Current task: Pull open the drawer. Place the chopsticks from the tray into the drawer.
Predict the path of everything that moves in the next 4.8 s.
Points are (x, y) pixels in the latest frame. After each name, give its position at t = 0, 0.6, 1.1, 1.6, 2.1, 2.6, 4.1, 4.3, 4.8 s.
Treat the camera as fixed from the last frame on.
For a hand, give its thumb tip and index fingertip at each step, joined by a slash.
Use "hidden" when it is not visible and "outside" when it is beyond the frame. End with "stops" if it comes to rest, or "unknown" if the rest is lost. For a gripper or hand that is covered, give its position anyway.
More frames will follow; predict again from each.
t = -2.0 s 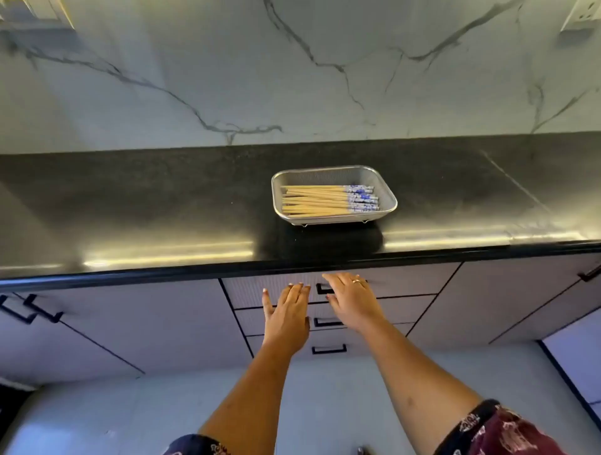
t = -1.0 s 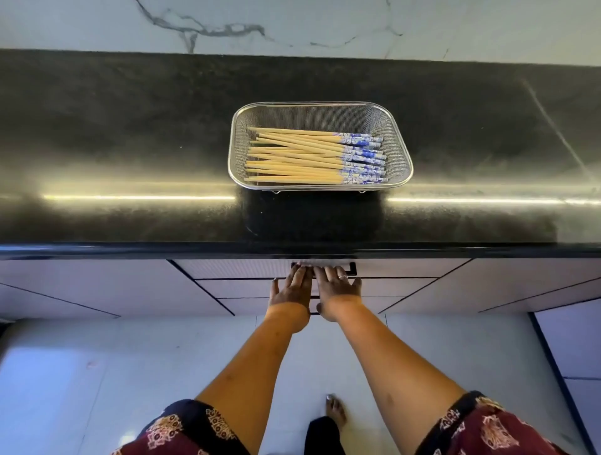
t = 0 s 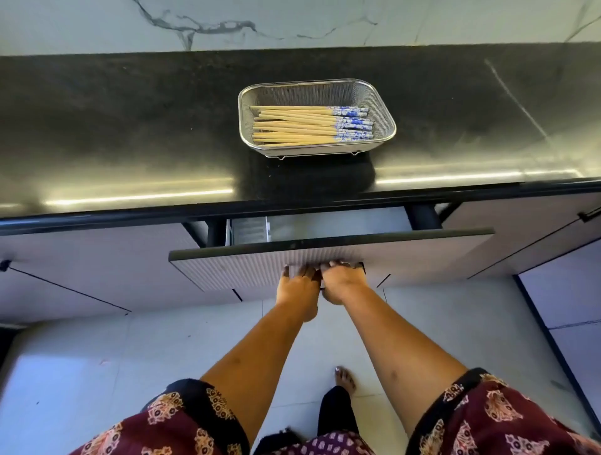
kitchen drawer with ribbed front: (329, 249) (335, 260) (339, 284) (345, 324) (349, 341) (363, 338) stops
left hand: (312, 296)/(319, 266) (308, 309)/(298, 272) (315, 370)/(297, 323) (324, 450)/(303, 395) outside/(308, 447) outside (119, 362)/(108, 307) (111, 318)/(110, 267) (184, 214)/(189, 180)
right hand: (328, 287)/(322, 264) (329, 319)/(332, 272) (346, 390)/(342, 327) outside/(354, 399) outside/(362, 453) outside (137, 364)/(162, 295) (127, 322)/(144, 262) (206, 222)/(217, 180)

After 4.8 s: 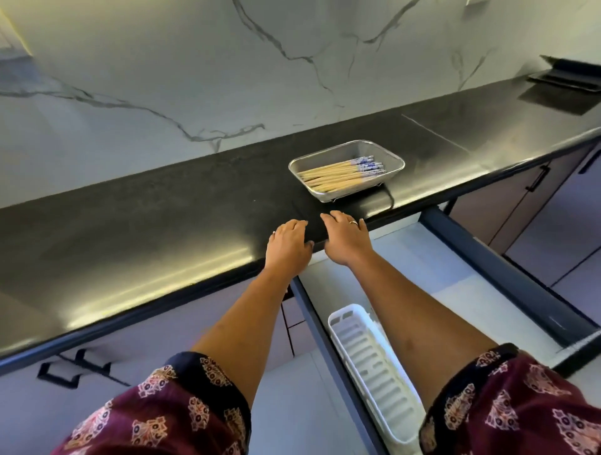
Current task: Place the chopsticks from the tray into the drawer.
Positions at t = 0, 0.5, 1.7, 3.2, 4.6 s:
bunch of blue-patterned wooden chopsticks: hidden hidden (341, 184) (330, 163) (361, 162)
left hand: (310, 240)/(303, 218) (320, 180)/(323, 179) (330, 182)/(328, 186) (336, 166)/(340, 167) (369, 161)/(377, 159)
right hand: (327, 241)/(324, 212) (328, 187)/(330, 179) (339, 184)/(338, 179) (346, 178)/(344, 172) (375, 158)/(375, 154)

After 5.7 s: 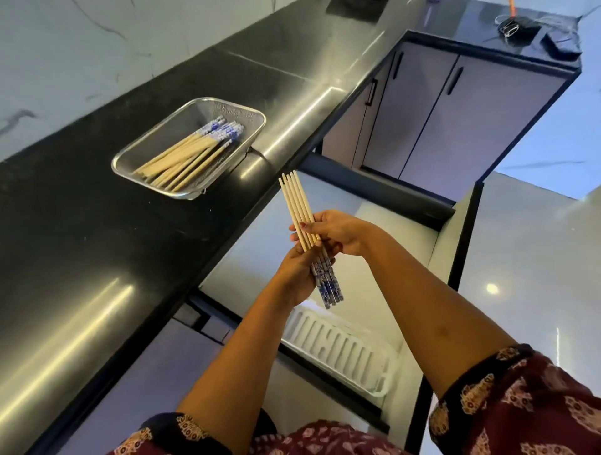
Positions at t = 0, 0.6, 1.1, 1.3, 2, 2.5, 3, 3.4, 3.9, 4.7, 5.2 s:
bunch of blue-patterned wooden chopsticks: (311, 239) (314, 293) (334, 336) (337, 341) (336, 346) (333, 357) stops
left hand: (318, 240)/(330, 234) (327, 302)/(332, 296) (284, 300)/(293, 289) (289, 305)/(299, 306) (301, 330)/(307, 315) (299, 332)/(310, 323) (305, 335)/(311, 334) (310, 339)/(318, 337) (313, 309)/(316, 309) (208, 173)/(211, 167) (193, 172)/(197, 162)
right hand: (300, 224)/(293, 231) (303, 287)/(299, 293) (321, 338)/(322, 342) (322, 344)/(329, 342) (328, 348)/(321, 343) (327, 332)/(322, 328) (338, 350)/(336, 345) (343, 348)/(338, 340) (331, 322)/(324, 321) (216, 176)/(219, 176) (213, 168)/(203, 163)

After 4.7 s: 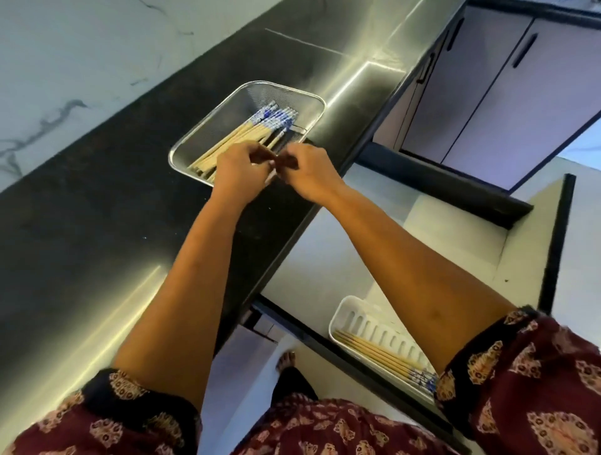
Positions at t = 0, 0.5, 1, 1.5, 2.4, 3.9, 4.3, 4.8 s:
bunch of blue-patterned wooden chopsticks: hidden hidden (259, 154) (268, 142) (266, 144) (424, 211) (393, 238) (351, 255)
left hand: (270, 163)/(272, 155) (246, 159)/(249, 148) (241, 153)/(241, 152) (230, 149)/(233, 144) (236, 144)/(233, 144) (324, 233)/(376, 218) (380, 235)/(402, 254) (339, 231)/(350, 236)
right hand: (279, 166)/(280, 165) (268, 155)/(255, 149) (253, 153)/(254, 148) (254, 143)/(247, 140) (252, 143)/(250, 144) (392, 213)/(385, 214) (375, 258)/(367, 271) (387, 279)/(379, 286)

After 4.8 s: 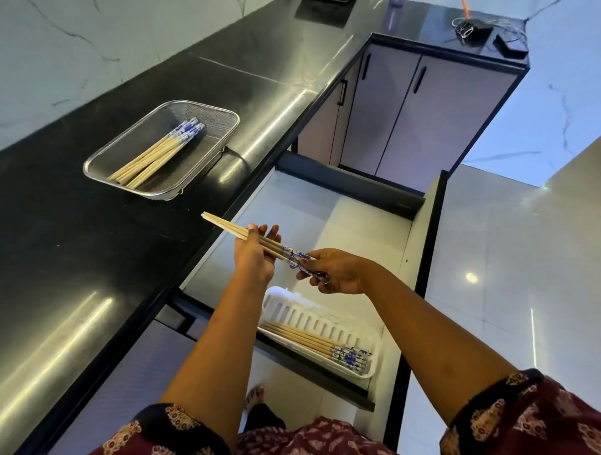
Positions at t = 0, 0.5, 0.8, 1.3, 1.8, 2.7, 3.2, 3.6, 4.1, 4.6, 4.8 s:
bunch of blue-patterned wooden chopsticks: (266, 245) (273, 246) (284, 256) (296, 266) (302, 294) (310, 327) (311, 333) (315, 334) stops
left hand: (254, 225)/(264, 228) (275, 230)/(277, 230) (239, 239)/(234, 238) (243, 249)/(247, 243) (254, 263)/(262, 260) (271, 292)/(279, 292) (284, 319)/(298, 311) (299, 321)/(308, 313) (305, 324)/(315, 319) (305, 325)/(306, 325) (305, 328)/(308, 328)
right hand: (297, 262)/(292, 270) (314, 249)/(311, 249) (324, 258)/(321, 257) (337, 259)/(331, 267) (324, 304)/(323, 304) (323, 328)/(323, 329) (314, 320)/(312, 319) (320, 321)/(317, 317) (327, 323)/(323, 318) (332, 336)/(333, 339) (325, 339)/(324, 339)

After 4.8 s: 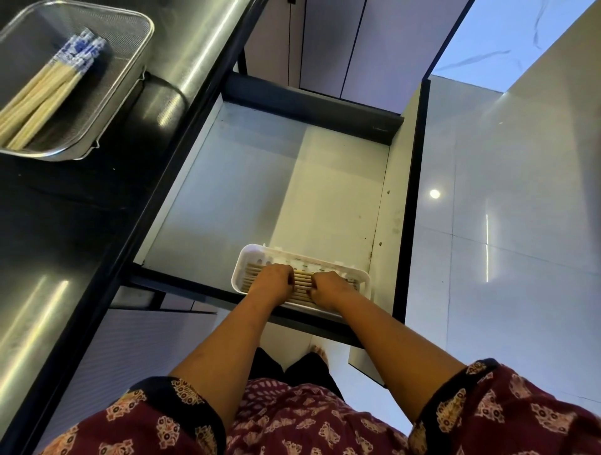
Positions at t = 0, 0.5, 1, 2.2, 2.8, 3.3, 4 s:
bunch of blue-patterned wooden chopsticks: hidden hidden hidden hidden (58, 100) (67, 99) (65, 89)
left hand: (290, 282)/(292, 281) (288, 272)/(289, 265) (297, 274)/(296, 275) (22, 83)/(28, 77) (37, 96)/(41, 89) (38, 89)/(37, 85) (38, 66)/(53, 66)
right hand: (311, 289)/(311, 288) (316, 285)/(308, 270) (313, 278)/(319, 283) (68, 61)/(64, 57) (43, 87)/(66, 92) (70, 94)/(62, 88) (56, 80)/(49, 73)

